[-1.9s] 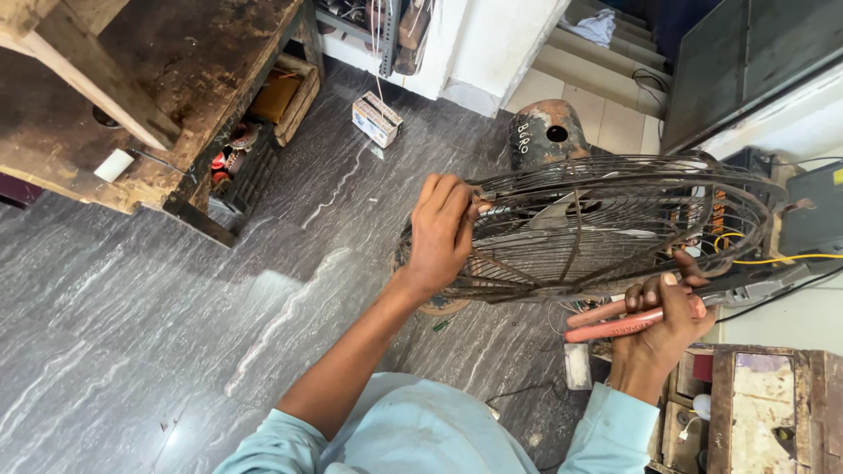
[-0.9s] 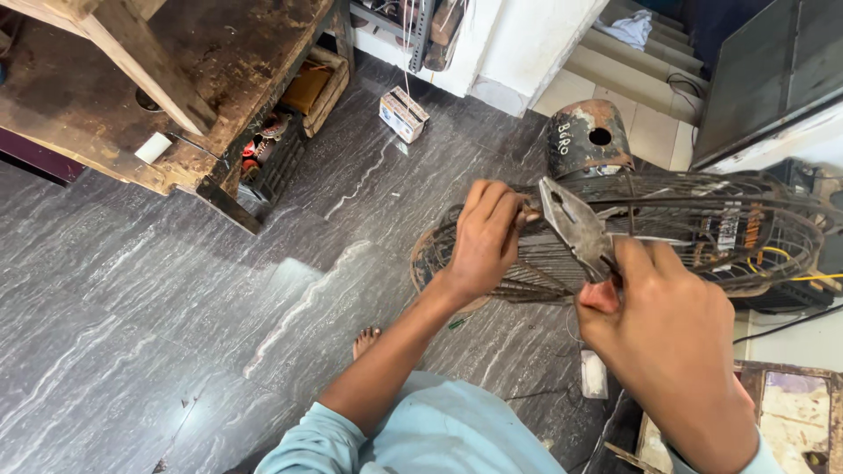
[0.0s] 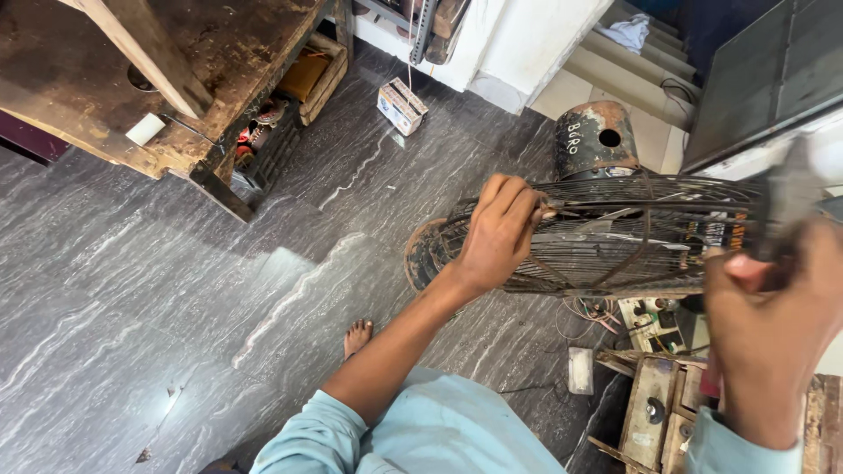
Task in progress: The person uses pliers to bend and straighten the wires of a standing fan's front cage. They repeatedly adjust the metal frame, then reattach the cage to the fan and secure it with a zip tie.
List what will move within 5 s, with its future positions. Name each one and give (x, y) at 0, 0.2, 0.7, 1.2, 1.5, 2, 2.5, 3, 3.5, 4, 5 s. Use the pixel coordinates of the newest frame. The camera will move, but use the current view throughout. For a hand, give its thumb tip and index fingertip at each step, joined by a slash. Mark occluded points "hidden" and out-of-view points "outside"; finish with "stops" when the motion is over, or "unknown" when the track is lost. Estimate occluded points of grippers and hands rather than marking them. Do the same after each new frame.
red-handled pliers: (771, 244) (764, 320) (703, 316) (678, 308) (713, 325) (710, 319) (704, 334) (707, 340) (704, 333) (713, 325) (699, 331)
round wire front fan cage: (632, 250) (639, 255) (619, 247) (616, 245) (617, 247) (622, 240) (622, 245) (625, 246) (612, 245) (631, 252) (614, 249)
rusty standing fan: (607, 182) (608, 187) (622, 177) (627, 177) (631, 184) (641, 177) (646, 180) (651, 180) (635, 180) (644, 184) (631, 189)
left hand: (537, 208)/(538, 201) (534, 211)/(538, 200) (521, 198)/(527, 191) (532, 188)/(534, 185) (537, 179)/(525, 181) (542, 167)/(525, 170) (545, 160)/(522, 167) (554, 159)/(530, 167) (531, 163)/(517, 164) (540, 171)/(548, 153) (520, 172)/(526, 149)
right hand: (721, 260)/(762, 257) (751, 285)/(792, 293) (708, 290)/(727, 288) (660, 294)/(679, 291) (690, 306)/(714, 309) (687, 300)/(711, 304) (678, 314)/(701, 317) (680, 321)/(707, 322) (678, 316)/(707, 314) (685, 309)/(714, 301) (674, 315)/(700, 306)

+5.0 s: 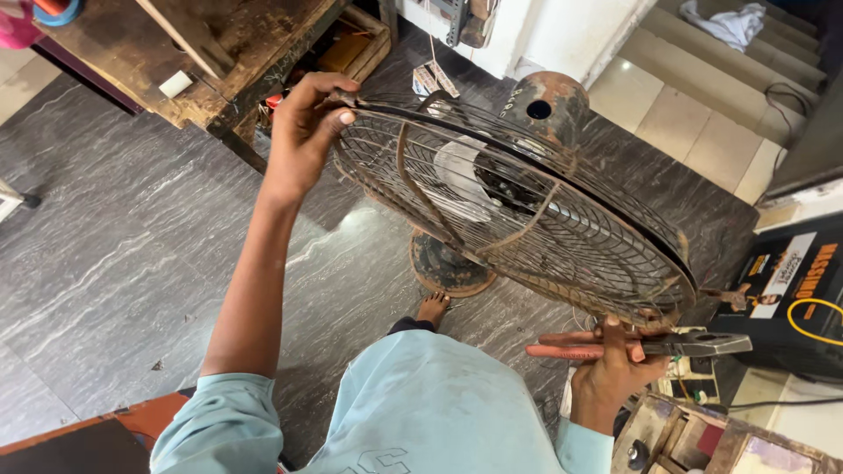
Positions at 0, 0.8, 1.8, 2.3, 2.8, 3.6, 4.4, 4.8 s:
red-handled pliers: (639, 348) (621, 362) (621, 360) (634, 362) (624, 367) (613, 373) (617, 385) (618, 388)
left hand: (354, 115)/(352, 88) (350, 123)/(347, 109) (342, 113)/(343, 113) (342, 113)/(339, 116) (344, 113)/(349, 108) (345, 112)/(348, 118) (338, 109)/(343, 104) (341, 107)/(336, 78)
right hand: (610, 322)/(651, 319) (585, 338)/(588, 341) (590, 342)/(599, 335) (603, 338)/(613, 332) (608, 344)/(609, 337) (586, 349)/(624, 355) (565, 335)/(515, 344) (607, 367)/(639, 349)

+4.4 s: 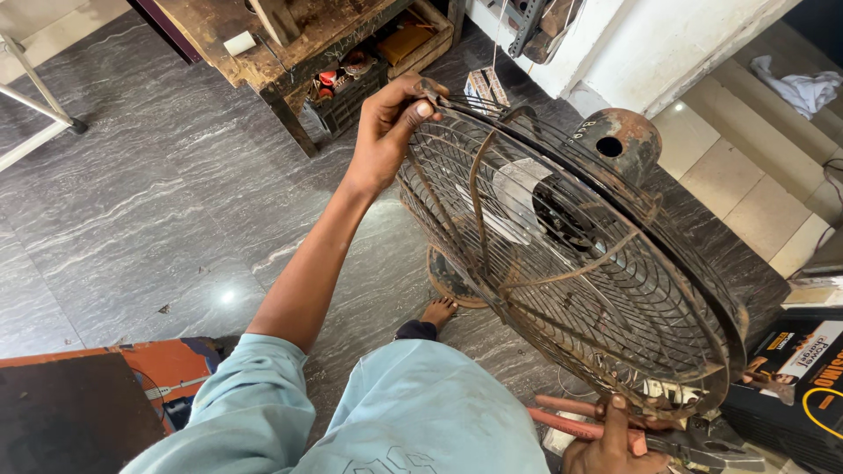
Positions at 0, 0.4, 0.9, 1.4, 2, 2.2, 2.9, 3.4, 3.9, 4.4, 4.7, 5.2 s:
red-handled pliers: (641, 438) (636, 441) (647, 431) (629, 460) (639, 472) outside outside outside outside (670, 473) (674, 466) outside
round wire front fan cage: (553, 263) (552, 262) (555, 259) (553, 279) (546, 280) (555, 283) (553, 285) (560, 283) (559, 277) (554, 265) (579, 262) (567, 258)
rusty standing fan: (590, 184) (589, 184) (592, 178) (576, 184) (564, 184) (568, 188) (562, 189) (562, 189) (558, 184) (563, 179) (592, 178) (582, 169)
left hand: (431, 105)/(436, 100) (434, 103)/(436, 75) (433, 103)/(438, 95) (426, 115)/(423, 116) (420, 115)/(418, 117) (420, 114)/(428, 105) (422, 110)/(422, 110) (421, 110)/(421, 114) (421, 107)/(422, 112) (419, 96)/(421, 85) (397, 93)/(405, 84) (411, 128)/(410, 114)
right hand: (596, 376)/(540, 373) (630, 417)/(665, 407) (621, 399)/(670, 410) (611, 424)/(651, 443) (614, 437)/(643, 459) (628, 437)/(668, 462) (630, 445)/(654, 453) (664, 443)/(710, 472) (652, 436)/(704, 465) (652, 427)/(710, 459) (651, 421)/(711, 456) (653, 434)/(712, 464)

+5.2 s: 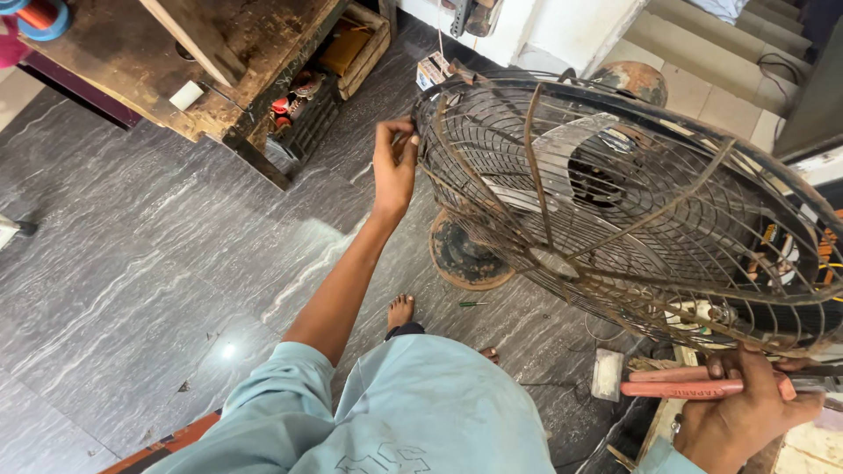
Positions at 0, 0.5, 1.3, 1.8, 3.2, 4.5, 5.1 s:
red-handled pliers: (774, 386) (773, 385) (736, 376) (734, 378) (760, 349) (514, 320) (469, 301)
round wire front fan cage: (616, 224) (613, 228) (600, 234) (600, 233) (615, 232) (560, 202) (449, 275)
rusty standing fan: (609, 138) (603, 146) (606, 156) (611, 160) (597, 145) (495, 38) (495, 80)
left hand: (417, 140)/(412, 126) (425, 129)/(428, 137) (418, 134)/(417, 122) (426, 127)/(422, 117) (445, 176)/(446, 165) (437, 198)/(440, 183) (433, 203)/(433, 197)
right hand: (740, 357)/(797, 366) (741, 358)/(793, 368) (698, 352)/(738, 367) (704, 354)/(735, 368) (797, 327)/(793, 320) (492, 278)/(519, 282) (453, 285)/(492, 296)

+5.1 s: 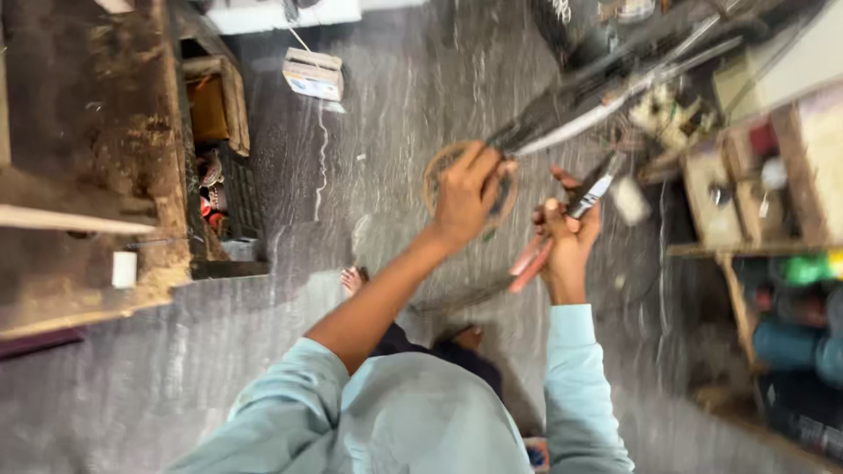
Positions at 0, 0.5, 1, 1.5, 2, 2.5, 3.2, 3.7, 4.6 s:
red-handled pliers: (572, 216) (546, 415) outside hidden hidden hidden hidden hidden hidden
round wire front fan cage: (603, 221) (572, 316) (572, 316) (572, 316) (572, 316) (596, 325) (788, 391) outside outside
rusty standing fan: (619, 46) (602, 96) (555, 74) (516, 87) (615, 66) stops
left hand: (502, 177)/(496, 173) (532, 179)/(525, 177) (503, 152)/(483, 153) (457, 146)/(436, 135) (324, 267)/(286, 244) (377, 352)/(378, 315) (633, 346)/(645, 337) (628, 337)/(639, 341) (715, 220)/(720, 231)
right hand: (549, 217)/(581, 196) (552, 391)/(550, 390) outside outside (497, 407)/(510, 418) (538, 398)/(543, 397) (525, 383)/(516, 381) (789, 360)/(726, 313) (723, 299)/(815, 317)

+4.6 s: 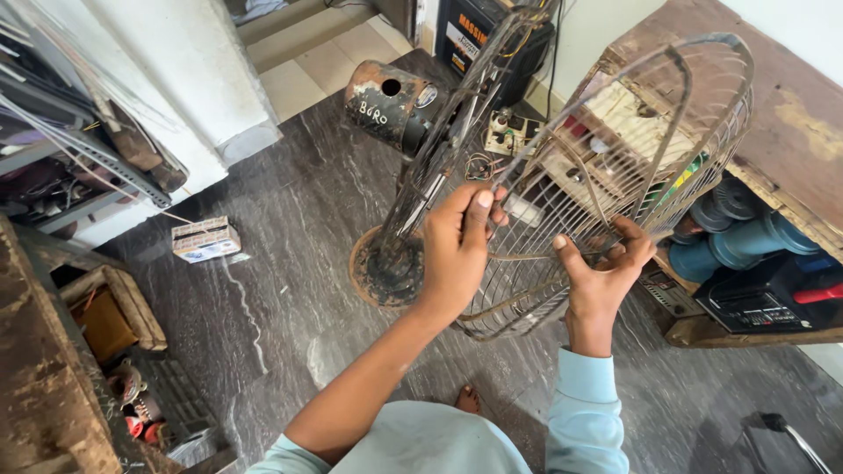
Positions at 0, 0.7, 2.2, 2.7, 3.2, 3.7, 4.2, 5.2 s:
round wire front fan cage: (606, 191) (549, 240) (469, 163) (470, 157) (477, 135) (474, 145) (465, 142) (459, 130)
rusty standing fan: (435, 132) (435, 132) (435, 132) (435, 132) (411, 129) (416, 120) (417, 121) (411, 116)
left hand: (487, 194)/(502, 199) (502, 305)/(502, 298) (364, 256)/(354, 243) (363, 258)/(357, 245) (368, 260)/(361, 250) (374, 255)/(369, 245) (371, 254)/(367, 244) (362, 253)/(358, 234)
right hand: (556, 242)/(613, 223) (570, 239)/(531, 239) (508, 180)/(506, 166) (507, 176)/(498, 164) (498, 159)/(495, 144) (489, 166)/(477, 157) (481, 167)/(469, 156) (489, 142)/(474, 132)

